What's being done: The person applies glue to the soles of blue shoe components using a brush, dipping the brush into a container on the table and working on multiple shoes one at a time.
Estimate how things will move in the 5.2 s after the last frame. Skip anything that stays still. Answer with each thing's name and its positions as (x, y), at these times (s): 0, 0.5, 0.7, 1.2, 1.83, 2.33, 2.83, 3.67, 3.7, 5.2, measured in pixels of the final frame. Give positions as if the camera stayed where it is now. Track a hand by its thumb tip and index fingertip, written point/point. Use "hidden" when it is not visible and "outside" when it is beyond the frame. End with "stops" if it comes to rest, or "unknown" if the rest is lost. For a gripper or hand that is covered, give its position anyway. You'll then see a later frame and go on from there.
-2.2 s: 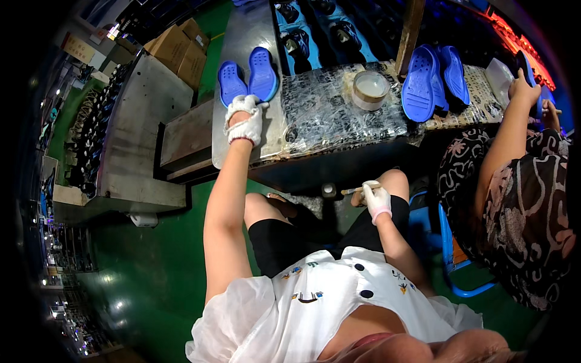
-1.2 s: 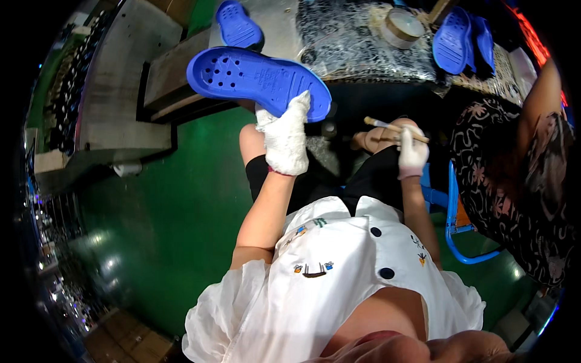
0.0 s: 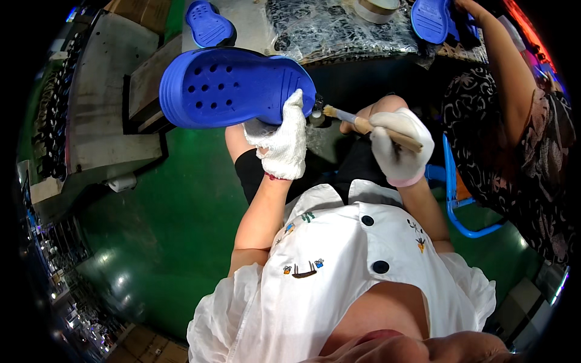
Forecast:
wooden-handled glue brush: (371, 128) (368, 124) (376, 128) (370, 124) (365, 99) (352, 103) (367, 134) hidden hidden hidden
blue perforated shoe sole: (239, 88) (243, 85) (239, 85) (242, 86) (236, 112) (243, 118) (354, 37) (446, 12) stops
left hand: (297, 91)/(267, 79) (303, 92)/(273, 79) (299, 91)/(271, 80) (304, 92)/(270, 79) (301, 100)/(267, 89) (307, 108)/(283, 96) (380, 84)/(363, 66) (438, 73)/(433, 75) (433, 73)/(428, 76) (421, 90)/(417, 56)
right hand: (371, 123)/(373, 121) (366, 124)/(369, 119) (378, 124)/(380, 121) (371, 124)/(372, 120) (351, 120)/(359, 101) (333, 124)/(345, 104) (355, 133)/(360, 122) (354, 122)/(353, 118) (355, 122)/(353, 118) (350, 120)/(353, 106)

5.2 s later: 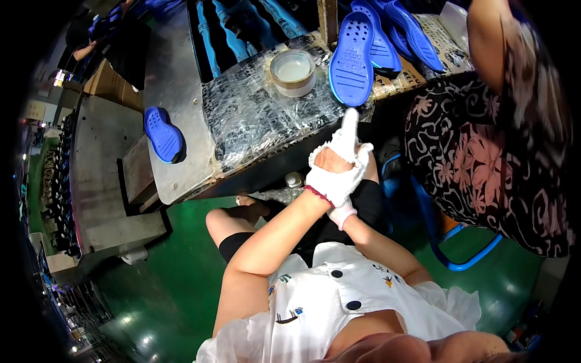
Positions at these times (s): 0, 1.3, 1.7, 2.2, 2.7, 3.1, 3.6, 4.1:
wooden-handled glue brush: hidden (322, 179) (289, 232) (290, 231) (282, 242) (298, 183) (291, 181) (305, 222)
blue perforated shoe sole: (163, 134) (145, 199) (157, 213) (166, 203) (170, 200) (174, 202) (194, 195) (185, 188)
left hand: (366, 150)/(353, 114) (164, 200)/(156, 201) (197, 219)/(183, 218) (209, 214)/(180, 217) (214, 212)/(183, 215) (215, 215)/(185, 220) (231, 215)/(201, 217) (217, 205)/(199, 208)
right hand: (314, 190)/(315, 174) (334, 181)/(330, 173) (302, 235)/(292, 231) (299, 232)/(292, 228) (291, 240)/(281, 238) (294, 206)/(293, 188) (288, 210)/(290, 185) (338, 238)/(316, 217)

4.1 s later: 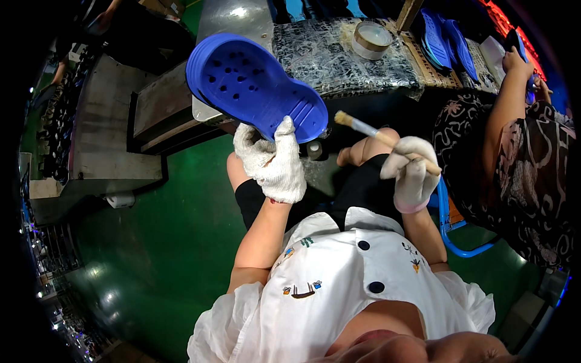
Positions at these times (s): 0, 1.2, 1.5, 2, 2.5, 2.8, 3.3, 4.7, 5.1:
wooden-handled glue brush: (388, 142) (367, 113) hidden hidden hidden hidden (334, 166) (413, 49) (379, 140)
blue perforated shoe sole: (257, 89) (270, 85) (390, 105) (448, 40) stops
blue perforated shoe sole: hidden hidden hidden hidden (250, 20) (250, 20) (250, 20) (246, 91) (235, 81)
left hand: (284, 117)/(259, 118) (283, 111)/(261, 102) (377, 119)/(371, 107) (444, 65)/(427, 54) (241, 77)/(245, 92) (253, 84)/(248, 91) (257, 61)/(253, 44) (257, 116)/(253, 113) (286, 110)/(258, 105)
right hand: (417, 157)/(397, 139) (355, 137)/(360, 127) (324, 176)/(318, 161) (330, 173)/(325, 163) (325, 161)/(324, 161) (329, 157)/(329, 161) (334, 156)/(334, 162) (429, 48)/(428, 46) (394, 141)/(391, 132)

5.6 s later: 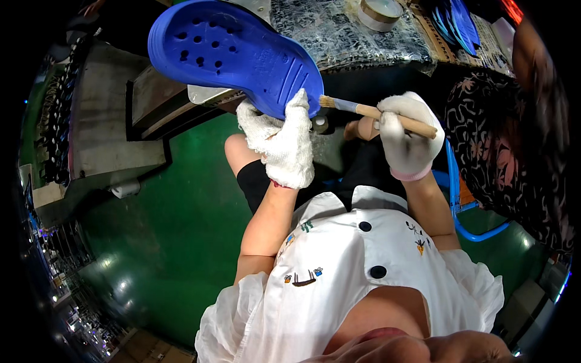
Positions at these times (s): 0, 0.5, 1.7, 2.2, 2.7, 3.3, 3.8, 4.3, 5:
wooden-handled glue brush: (377, 114) (390, 124) (367, 112) hidden hidden (341, 143) (339, 127) (406, 106) (405, 121)
blue perforated shoe sole: (238, 58) (242, 59) (255, 67) (343, 107) (477, 24) (448, 12) stops
blue perforated shoe sole: (215, 7) (215, 7) (215, 7) (215, 7) (215, 7) (215, 7) (155, 55) (227, 65) (250, 67)
left hand: (302, 93)/(267, 86) (302, 95)/(266, 83) (298, 80)/(283, 71) (357, 135)/(352, 113) (479, 41)/(473, 41) (200, 37)/(182, 54) (166, 73)/(174, 78) (298, 69)/(284, 71) (318, 76)/(305, 73)
right hand: (384, 116)/(385, 111) (395, 116)/(397, 116) (372, 120)/(369, 108) (372, 104)/(350, 98) (351, 118)/(344, 120) (333, 126)/(331, 124) (350, 123)/(347, 118) (419, 120)/(420, 105) (409, 131)/(411, 125)

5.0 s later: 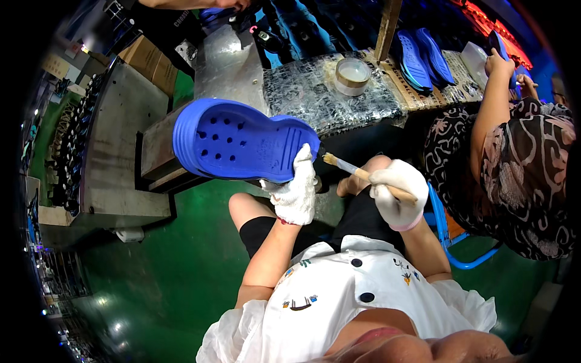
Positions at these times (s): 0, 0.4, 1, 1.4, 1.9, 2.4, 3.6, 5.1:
wooden-handled glue brush: (369, 177) (370, 176) (374, 165) (370, 162) (366, 152) (364, 126) (345, 183) hidden
blue perforated shoe sole: (245, 142) (247, 145) (224, 138) (205, 144) (221, 163) (259, 160) (420, 62) (420, 62)
blue perforated shoe sole: hidden hidden hidden hidden hidden (247, 49) (247, 49) (287, 81)
left hand: (299, 146)/(289, 144) (304, 146)/(294, 143) (266, 138)/(264, 139) (254, 137)/(245, 139) (276, 150)/(265, 149) (316, 174)/(304, 166) (245, 109)/(229, 98) (254, 128)/(248, 123)
right hand: (374, 184)/(373, 179) (374, 186)/(373, 180) (382, 169)/(378, 163) (387, 174)/(383, 162) (376, 166)/(373, 154) (372, 149)/(367, 125) (342, 183)/(341, 180) (341, 178)/(340, 181)

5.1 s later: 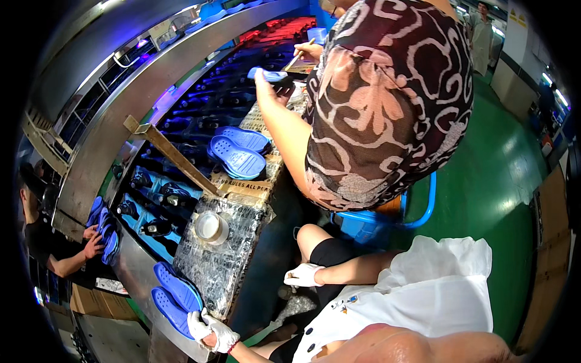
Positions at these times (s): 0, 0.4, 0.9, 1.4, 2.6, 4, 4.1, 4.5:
wooden-handled glue brush: hidden (285, 276) (207, 210) (209, 211) (252, 288) (281, 263) (286, 275) (294, 279)
blue perforated shoe sole: (179, 287) (193, 315) (195, 336) (201, 331) (178, 345) (163, 350) (161, 353) (211, 265)
left hand: (202, 314)/(195, 314) (233, 330)/(230, 332) (225, 339)/(227, 330) (222, 335)/(228, 330) (222, 306)/(202, 315) (185, 325)/(184, 321) (182, 329)/(185, 322) (244, 263)/(243, 261)
right hand: (286, 282)/(289, 282) (286, 277)/(285, 274) (204, 207)/(208, 200) (205, 215)/(206, 208) (253, 288)/(248, 284) (280, 256)/(279, 258) (285, 269)/(285, 270) (289, 282)/(292, 278)

